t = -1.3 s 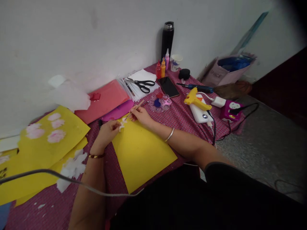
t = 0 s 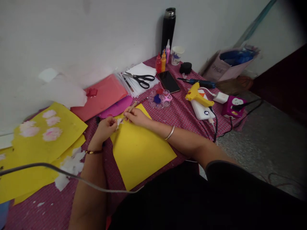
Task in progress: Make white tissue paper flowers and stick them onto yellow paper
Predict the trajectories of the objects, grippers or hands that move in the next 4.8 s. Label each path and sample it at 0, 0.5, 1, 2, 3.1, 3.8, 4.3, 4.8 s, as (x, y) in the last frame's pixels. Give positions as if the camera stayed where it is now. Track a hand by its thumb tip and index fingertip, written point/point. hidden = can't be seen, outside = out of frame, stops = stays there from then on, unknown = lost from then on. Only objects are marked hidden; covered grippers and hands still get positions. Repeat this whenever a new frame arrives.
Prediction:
thin wooden-handled craft tool: (130, 111) (128, 112) (136, 105) (134, 109) (126, 119) (127, 118) (126, 125) (126, 126)
white tissue paper piece: hidden hidden hidden hidden (113, 131) (99, 130) (116, 129) (116, 131)
left hand: (118, 124)/(116, 125) (117, 122)/(119, 123) (51, 150)/(53, 151) (79, 150)/(73, 156) (115, 133)/(109, 127) (98, 131)/(108, 128) (118, 134)/(110, 127) (113, 134)/(113, 134)
right hand: (123, 114)/(125, 116) (122, 115)/(123, 117) (130, 106)/(131, 109) (127, 109)/(129, 112) (117, 124)/(118, 124) (121, 119)/(124, 125) (117, 130)/(121, 131) (117, 129)/(121, 130)

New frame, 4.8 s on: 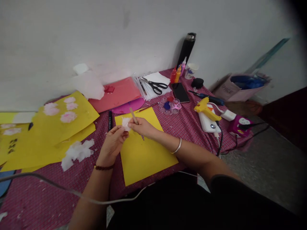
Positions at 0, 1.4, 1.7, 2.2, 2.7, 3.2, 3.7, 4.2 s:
thin wooden-handled craft tool: (136, 123) (145, 108) (144, 104) (146, 107) (144, 109) (139, 113) (146, 108) (147, 109)
white tissue paper piece: (126, 125) (129, 113) (126, 109) (130, 120) (131, 119) (129, 120) (127, 121) (127, 121)
left hand: (125, 127)/(123, 128) (128, 116)/(128, 114) (128, 109)/(127, 110) (131, 122)/(131, 121) (128, 119)/(128, 120) (129, 118)/(128, 121) (101, 116)/(102, 115) (79, 158)/(80, 154)
right hand: (128, 124)/(131, 126) (136, 106)/(136, 113) (141, 103)/(139, 101) (145, 106)/(144, 109) (138, 110)/(138, 112) (136, 114)/(136, 116) (144, 105)/(144, 108) (144, 107)/(144, 110)

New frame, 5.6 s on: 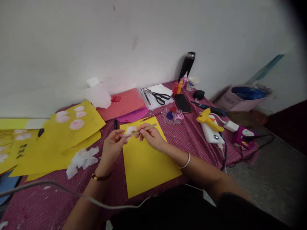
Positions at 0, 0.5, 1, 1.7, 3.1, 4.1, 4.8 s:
thin wooden-handled craft tool: (144, 128) (146, 127) (146, 129) (145, 129) (146, 123) (152, 121) (152, 122)
white tissue paper piece: (128, 135) (129, 135) (128, 135) (126, 136) (135, 128) (131, 130) (131, 130)
left hand: (128, 136)/(125, 132) (127, 136)/(124, 132) (127, 137)/(124, 132) (126, 135)/(124, 135) (132, 128)/(130, 129) (98, 136)/(97, 134) (93, 155)/(95, 156)
right hand: (139, 130)/(137, 131) (142, 128)/(140, 129) (141, 129)/(139, 131) (141, 130)/(139, 130) (142, 124)/(141, 125) (149, 119)/(149, 122) (148, 121)/(148, 123)

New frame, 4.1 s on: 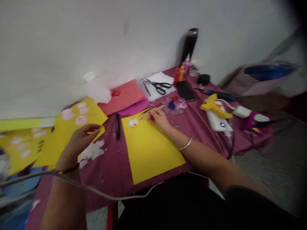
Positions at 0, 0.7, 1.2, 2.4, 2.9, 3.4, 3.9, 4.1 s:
thin wooden-handled craft tool: (153, 112) (153, 112) (147, 119) (153, 113) (152, 111) (151, 113) (147, 116) (146, 116)
white tissue paper piece: hidden (96, 149) (129, 131) (139, 120) (137, 119) (140, 120) (136, 121) (136, 121)
left hand: (101, 129)/(101, 128) (100, 147)/(101, 148) (130, 129)/(126, 125) (139, 122)/(139, 120) (137, 121)/(138, 118) (135, 120)/(134, 121) stops
right hand: (150, 110)/(150, 112) (148, 111)/(149, 114) (140, 121)/(141, 121) (147, 109)/(148, 115) (152, 108)/(150, 111) (148, 113)/(147, 114) (145, 116)/(143, 119) (144, 117)/(142, 118)

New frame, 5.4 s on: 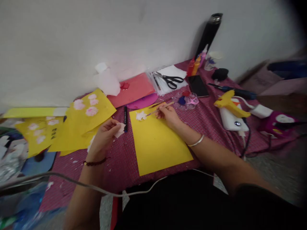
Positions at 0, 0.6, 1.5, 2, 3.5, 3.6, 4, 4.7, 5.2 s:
thin wooden-handled craft tool: (162, 109) (152, 116) (156, 114) (165, 104) (162, 107) (161, 108) (153, 112) (155, 113) (162, 109)
white tissue paper piece: (119, 129) (146, 123) (139, 121) (144, 109) (146, 114) (146, 114) (143, 114) (143, 115) (141, 116)
left hand: (120, 126)/(117, 126) (147, 134)/(144, 129) (139, 121)/(139, 122) (144, 106)/(141, 110) (142, 116)/(143, 118) (141, 115)/(142, 117) (141, 115)/(140, 116) (141, 116)/(140, 117) (126, 112)/(127, 110)
right hand: (158, 106)/(158, 109) (149, 121)/(151, 120) (151, 116)/(147, 117) (161, 103)/(158, 104) (157, 105)/(157, 108) (156, 106)/(155, 109) (149, 112)/(149, 116) (150, 114)/(148, 117) (157, 108)/(157, 109)

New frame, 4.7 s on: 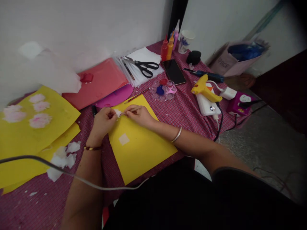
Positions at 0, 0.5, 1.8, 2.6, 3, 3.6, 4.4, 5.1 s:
thin wooden-handled craft tool: (131, 110) (139, 103) (132, 120) (132, 104) (132, 98) (131, 108) (134, 106) (137, 106)
white tissue paper piece: (124, 139) (124, 139) (115, 134) (117, 118) (117, 109) (118, 115) (115, 116) (115, 116)
left hand: (115, 116)/(115, 117) (93, 115)/(94, 112) (116, 133)/(112, 132) (114, 118)/(114, 117) (115, 113)/(114, 106) (114, 113)/(113, 115) (88, 112)/(93, 116) (74, 150)/(77, 149)
right hand: (127, 112)/(124, 115) (133, 103)/(134, 105) (122, 126)/(124, 126) (124, 101)/(128, 109) (127, 95)/(125, 101) (126, 110)/(125, 113) (129, 105)/(128, 109) (129, 106)/(130, 109)

